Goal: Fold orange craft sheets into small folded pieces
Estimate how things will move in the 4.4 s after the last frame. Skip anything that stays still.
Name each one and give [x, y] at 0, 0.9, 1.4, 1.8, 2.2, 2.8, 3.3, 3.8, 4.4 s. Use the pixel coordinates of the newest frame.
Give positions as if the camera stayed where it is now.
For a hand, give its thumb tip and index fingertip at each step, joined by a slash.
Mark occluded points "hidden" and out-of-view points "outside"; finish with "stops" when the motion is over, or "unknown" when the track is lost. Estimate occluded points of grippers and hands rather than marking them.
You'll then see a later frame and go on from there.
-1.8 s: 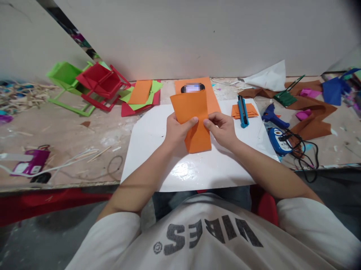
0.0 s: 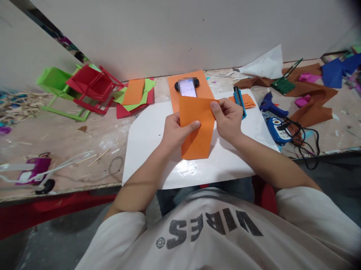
orange craft sheet: [197, 127] [197, 128] [189, 120] [193, 115] [191, 115] [190, 115] [189, 114] [189, 115] [198, 104]
left hand: [206, 123]/[196, 119] [205, 120]/[198, 118] [191, 109]/[185, 110] [195, 113]/[187, 107] [192, 111]/[186, 107] [193, 111]/[184, 107] [193, 111]/[183, 107] [193, 112]/[184, 107] [177, 99]/[172, 102]
right hand: [210, 99]/[214, 112] [212, 100]/[214, 113] [197, 115]/[204, 120] [197, 109]/[206, 115] [203, 107]/[205, 113] [202, 109]/[205, 113] [202, 109]/[204, 113] [198, 112]/[204, 115] [205, 102]/[210, 104]

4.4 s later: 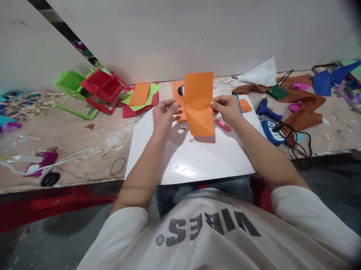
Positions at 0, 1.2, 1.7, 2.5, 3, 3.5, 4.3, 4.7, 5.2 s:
orange craft sheet: [199, 106] [187, 118] [185, 123] [199, 122] [208, 125] [199, 101] [192, 102] [190, 102] [206, 104]
left hand: [180, 101]/[176, 103] [175, 97]/[170, 105] [166, 90]/[162, 101] [190, 122]/[185, 118] [205, 138]/[198, 136] [198, 117]/[191, 125] [197, 114]/[193, 126] [199, 115]/[193, 129] [188, 107]/[186, 105]
right hand: [205, 104]/[210, 106] [196, 118]/[201, 122] [192, 123]/[199, 125] [204, 118]/[210, 117] [207, 112]/[216, 113] [209, 96]/[214, 106] [196, 116]/[201, 119] [204, 103]/[210, 112] [220, 87]/[224, 101]

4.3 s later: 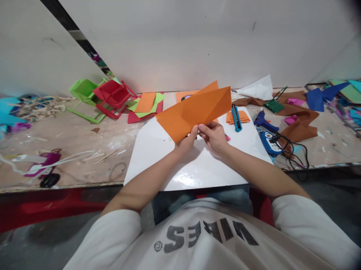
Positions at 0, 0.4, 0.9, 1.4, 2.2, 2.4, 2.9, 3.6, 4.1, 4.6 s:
orange craft sheet: [195, 112] [192, 112] [207, 114] [194, 134] [196, 137] [198, 138] [200, 138] [199, 137] [199, 128] [197, 126]
left hand: [199, 123]/[194, 134] [200, 124]/[194, 136] [191, 116]/[189, 114] [187, 112]/[183, 122] [191, 113]/[186, 124] [194, 115]/[189, 124] [197, 118]/[190, 128] [194, 116]/[187, 128] [198, 119]/[195, 122] [196, 118]/[193, 123]
right hand: [198, 125]/[202, 127] [205, 113]/[211, 121] [220, 99]/[223, 112] [204, 117]/[209, 125] [207, 113]/[206, 122] [209, 110]/[211, 123] [211, 108]/[214, 121] [213, 112]/[216, 126] [213, 111]/[215, 123] [208, 114]/[209, 124]

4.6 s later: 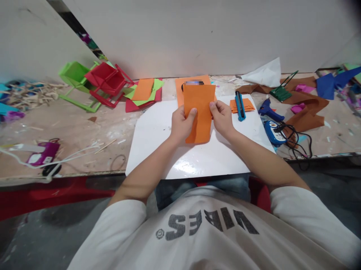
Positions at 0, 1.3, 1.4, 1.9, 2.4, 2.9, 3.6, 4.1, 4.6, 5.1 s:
orange craft sheet: [199, 114] [185, 102] [182, 99] [195, 109] [199, 114] [200, 115] [199, 114] [201, 120] [199, 123] [200, 126]
left hand: [198, 105]/[195, 111] [177, 95]/[178, 99] [174, 94]/[175, 97] [191, 101]/[189, 104] [200, 107]/[193, 110] [200, 108]/[194, 107] [197, 103]/[193, 110] [199, 106]/[198, 111] [191, 99]/[192, 108] [194, 102]/[192, 111]
right hand: [211, 101]/[211, 112] [201, 107]/[205, 119] [198, 109]/[203, 118] [204, 105]/[204, 110] [202, 107]/[202, 111] [202, 107]/[201, 111] [202, 107]/[200, 110] [205, 103]/[205, 106] [199, 111]/[201, 110] [213, 95]/[208, 106]

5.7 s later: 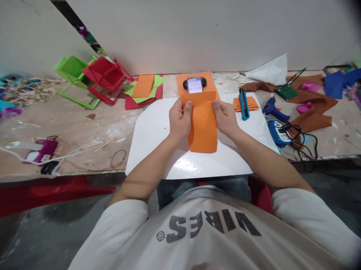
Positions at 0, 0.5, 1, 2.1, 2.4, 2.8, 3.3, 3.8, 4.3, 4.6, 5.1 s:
orange craft sheet: [202, 122] [195, 116] [190, 103] [202, 113] [202, 116] [199, 115] [204, 116] [200, 108] [200, 115] [201, 110] [204, 117]
left hand: [191, 98]/[191, 106] [179, 92]/[181, 99] [180, 92]/[180, 94] [199, 101]/[195, 106] [200, 103]/[196, 107] [192, 104]/[190, 104] [202, 106]/[191, 101] [199, 105]/[188, 103] [202, 115]/[202, 114] [198, 109]/[196, 107] [202, 113]/[199, 111]
right hand: [213, 98]/[212, 114] [203, 108]/[209, 118] [199, 107]/[209, 119] [207, 100]/[212, 106] [204, 106]/[208, 106] [209, 106]/[209, 102] [206, 106]/[211, 93] [203, 105]/[209, 106] [202, 107]/[204, 107] [207, 104]/[206, 95] [206, 115]/[206, 114]

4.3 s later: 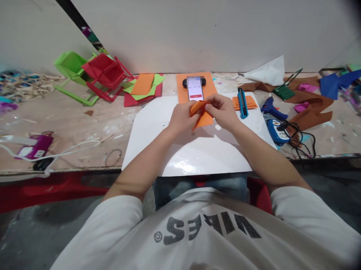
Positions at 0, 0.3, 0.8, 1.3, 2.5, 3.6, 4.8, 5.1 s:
left hand: [201, 112]/[200, 111] [197, 105]/[195, 104] [201, 110]/[198, 108] [204, 111]/[198, 107] [202, 113]/[197, 110] [209, 112]/[204, 111] [203, 104]/[196, 109] [205, 107]/[197, 111]
right hand: [200, 103]/[203, 104] [206, 99]/[205, 91] [205, 111]/[204, 110] [203, 107]/[204, 102] [209, 106]/[206, 107] stops

